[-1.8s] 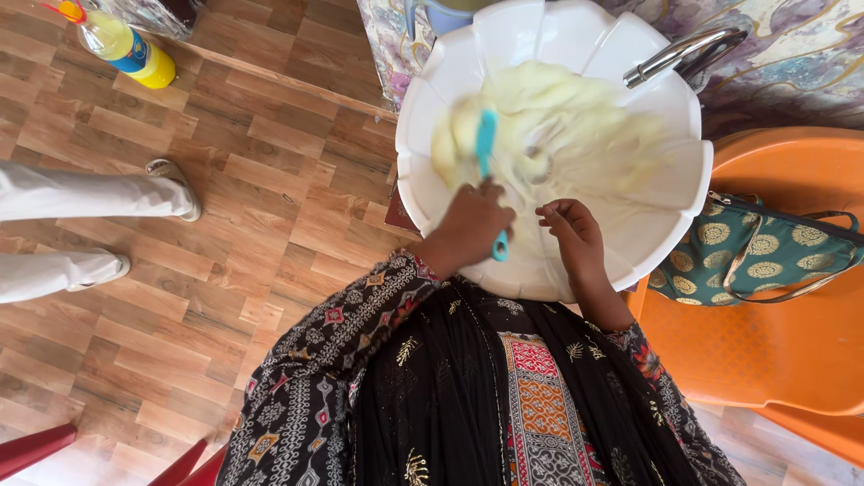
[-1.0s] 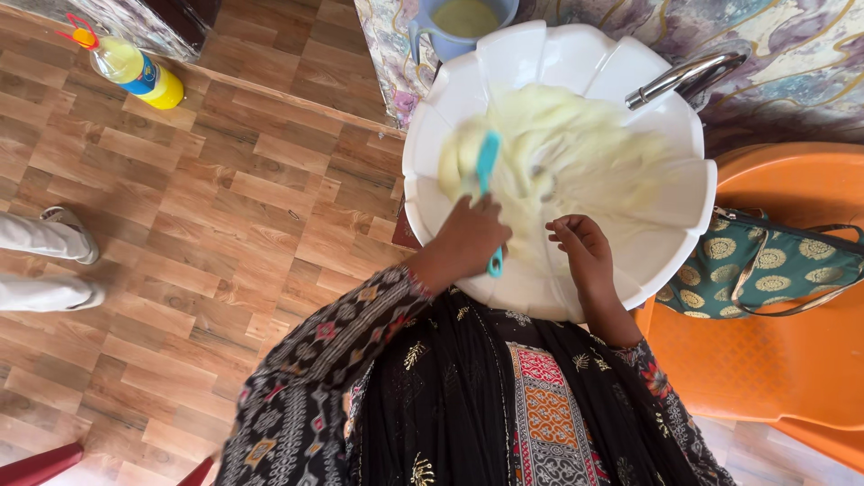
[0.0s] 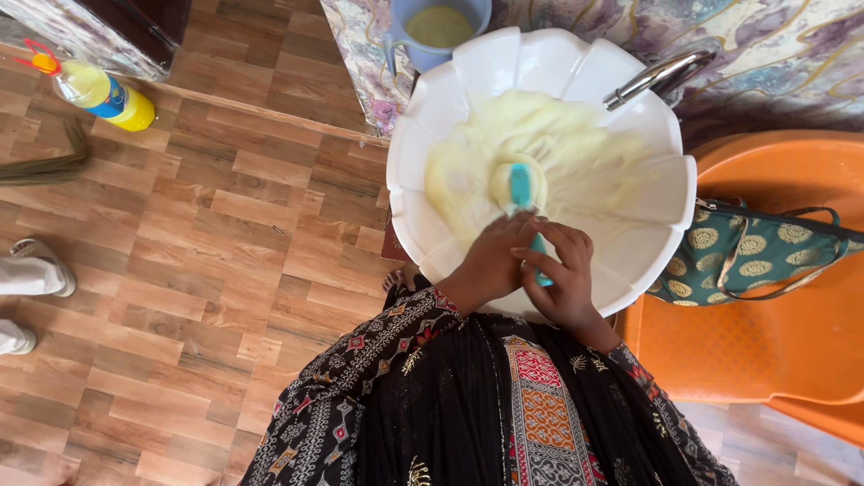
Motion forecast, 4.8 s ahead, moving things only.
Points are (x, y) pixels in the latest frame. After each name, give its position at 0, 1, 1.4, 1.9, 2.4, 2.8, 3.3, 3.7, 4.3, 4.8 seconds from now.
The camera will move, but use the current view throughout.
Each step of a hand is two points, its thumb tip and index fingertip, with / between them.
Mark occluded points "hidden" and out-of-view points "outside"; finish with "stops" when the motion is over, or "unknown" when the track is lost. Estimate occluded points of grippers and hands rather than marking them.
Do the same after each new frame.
teal scrub brush: (528, 223) (531, 226) (529, 220) (530, 219) (530, 218) (530, 218) (521, 226) (530, 223) (549, 219) (508, 229)
left hand: (541, 257)/(543, 214) (503, 226)/(492, 202) (503, 227)/(493, 206) (505, 225)/(497, 210) (506, 225)/(497, 212) (507, 226)/(498, 213) (505, 227)/(496, 216) (507, 218)/(495, 203) (501, 214)/(490, 200) (482, 212)/(482, 200)
right hand: (527, 269)/(521, 249) (522, 246)/(529, 235) (519, 241)/(524, 228) (524, 238)/(524, 228) (524, 237)/(523, 228) (523, 237)/(524, 228) (523, 241)/(520, 227) (536, 236)/(531, 223) (541, 245)/(542, 229) (531, 245)/(523, 225)

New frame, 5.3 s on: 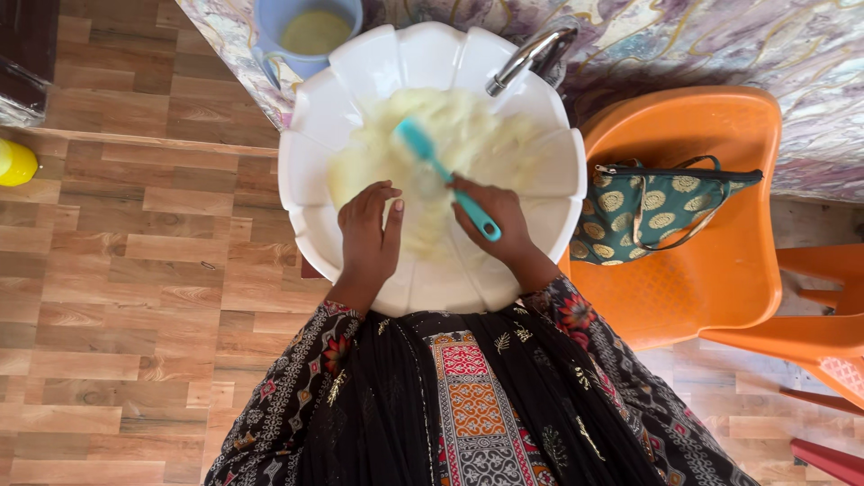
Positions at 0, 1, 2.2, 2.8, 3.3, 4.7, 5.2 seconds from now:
teal scrub brush: (447, 178) (457, 190) (462, 198) (460, 190) (469, 199) (464, 202) (461, 212)
left hand: (397, 204)/(397, 196) (412, 233)/(390, 202) (391, 223)/(372, 209) (392, 223)/(376, 214) (400, 226)/(382, 217) (406, 240)/(389, 229) (406, 240)/(389, 228)
right hand: (456, 206)/(452, 185) (464, 216)/(460, 192) (479, 215)/(470, 201) (477, 206)/(466, 194) (480, 206)/(475, 200) (479, 209)/(473, 207) (476, 218)/(471, 214)

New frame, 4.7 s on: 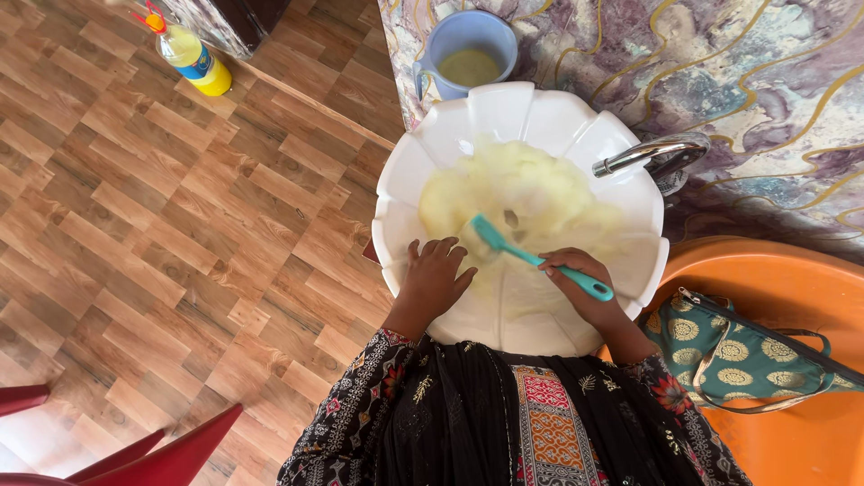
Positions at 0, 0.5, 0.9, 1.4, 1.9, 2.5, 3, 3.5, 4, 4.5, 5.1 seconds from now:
teal scrub brush: (537, 261) (531, 267) (538, 270) (544, 276) (541, 265) (539, 270) (540, 262) (532, 256) (528, 243) stops
left hand: (471, 271)/(461, 255) (472, 270)/(461, 255) (470, 269)/(461, 254) (470, 268)/(460, 253) (468, 268)/(459, 254) (467, 263)/(457, 252) (469, 261)/(458, 249) (466, 252)/(457, 241) (467, 246)/(461, 235) (467, 236)/(460, 229) (464, 233)/(458, 230)
right hand: (548, 273)/(543, 268) (543, 278)/(539, 273) (545, 280)/(547, 273) (555, 282)/(560, 278) (547, 272)/(553, 273) (542, 299)/(548, 291) (536, 286)/(544, 281) (526, 280)/(535, 276) (522, 280)/(531, 273) (517, 287)/(529, 276) (521, 277)/(529, 266)

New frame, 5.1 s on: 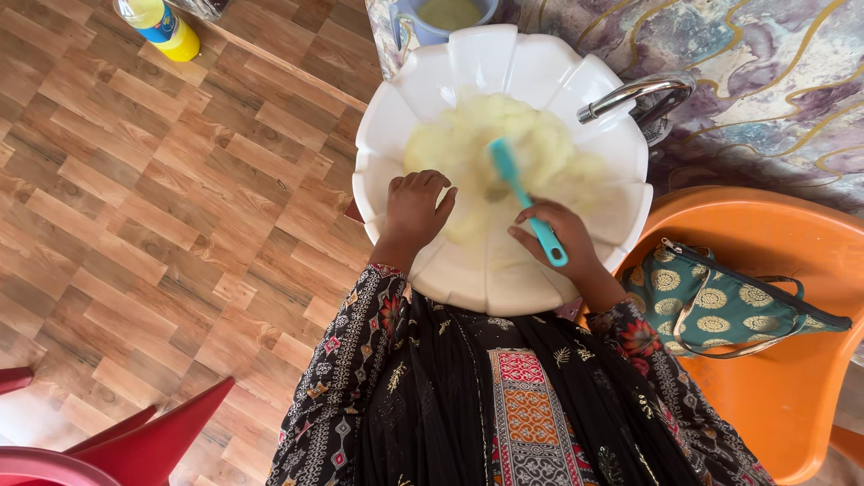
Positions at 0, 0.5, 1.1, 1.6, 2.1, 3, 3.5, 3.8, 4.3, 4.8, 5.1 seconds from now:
teal scrub brush: (525, 201) (529, 197) (516, 205) (522, 200) (527, 225) (537, 219) (464, 253) (504, 225) (494, 236) (482, 236) (511, 212)
left hand: (452, 191)/(445, 188) (454, 190)/(447, 189) (455, 195)/(448, 192) (456, 197)/(448, 191) (451, 198)/(443, 196) (464, 249)/(463, 239) (463, 244)/(457, 238) (452, 191)/(451, 183) (448, 175)/(447, 148) (448, 180)/(447, 166) (450, 187)/(452, 179)
right hand: (513, 234)/(521, 222) (515, 224)/(522, 219) (513, 229)/(518, 222) (519, 227)/(522, 224) (519, 246)/(531, 243) (523, 243)/(532, 241) (447, 282)/(458, 279) (482, 244)/(493, 246) (477, 252)/(488, 251) (468, 257)/(477, 254) (484, 235)/(498, 226)

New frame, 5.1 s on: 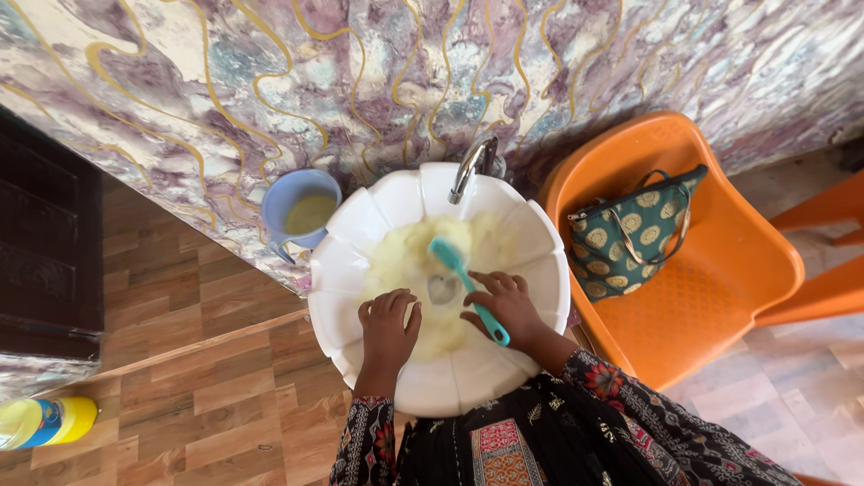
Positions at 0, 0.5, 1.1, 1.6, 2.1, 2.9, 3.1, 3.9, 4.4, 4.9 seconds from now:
teal scrub brush: (470, 288) (461, 285) (453, 300) (461, 305) (470, 287) (457, 303) (471, 284) (462, 296) (470, 286) (463, 294)
left hand: (418, 307)/(414, 300) (432, 325)/(429, 313) (430, 313)/(424, 304) (408, 306)/(405, 304) (411, 310)/(410, 308) (404, 318)/(410, 305) (398, 321)/(413, 309) (417, 325)/(409, 324) (431, 324)/(403, 337) (424, 321)/(400, 338)
right hand: (467, 317)/(471, 304) (465, 314)/(466, 304) (456, 327)/(459, 318) (461, 331)/(465, 322) (466, 313)/(469, 302) (464, 325)/(462, 317) (466, 311)/(468, 298) (463, 311)/(463, 306) (471, 304)/(472, 298) (466, 316)/(467, 309)

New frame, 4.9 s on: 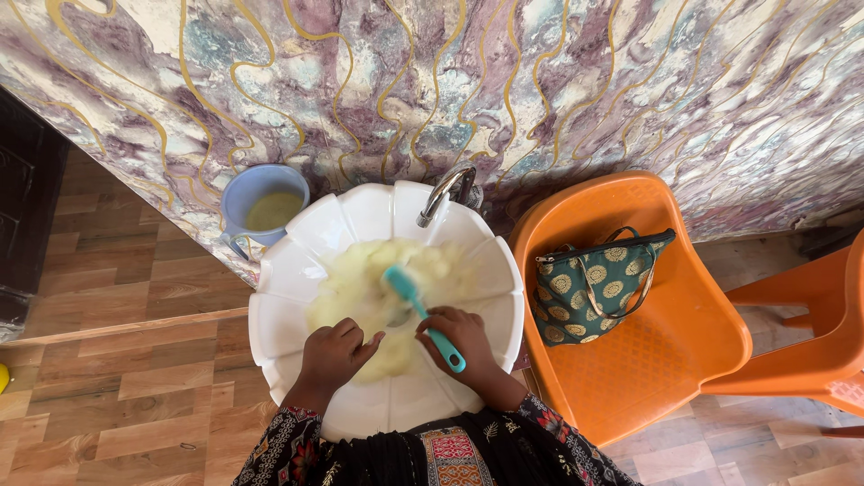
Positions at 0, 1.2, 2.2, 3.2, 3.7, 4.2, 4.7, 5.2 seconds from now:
teal scrub brush: (424, 316) (414, 324) (371, 310) (390, 341) (394, 333) (409, 342) (409, 313) (430, 312)
left hand: (380, 337)/(352, 351) (391, 351)/(384, 320) (374, 327)/(372, 319) (387, 354)/(384, 351) (391, 350)/(388, 345) (413, 352)/(408, 346) (412, 343)/(416, 331) (400, 310)/(409, 280)
right hand: (423, 338)/(425, 332) (410, 355)/(421, 304) outside (581, 453)/(650, 459) outside (448, 341)/(473, 301) (380, 370)/(407, 314) (413, 343)/(418, 327)

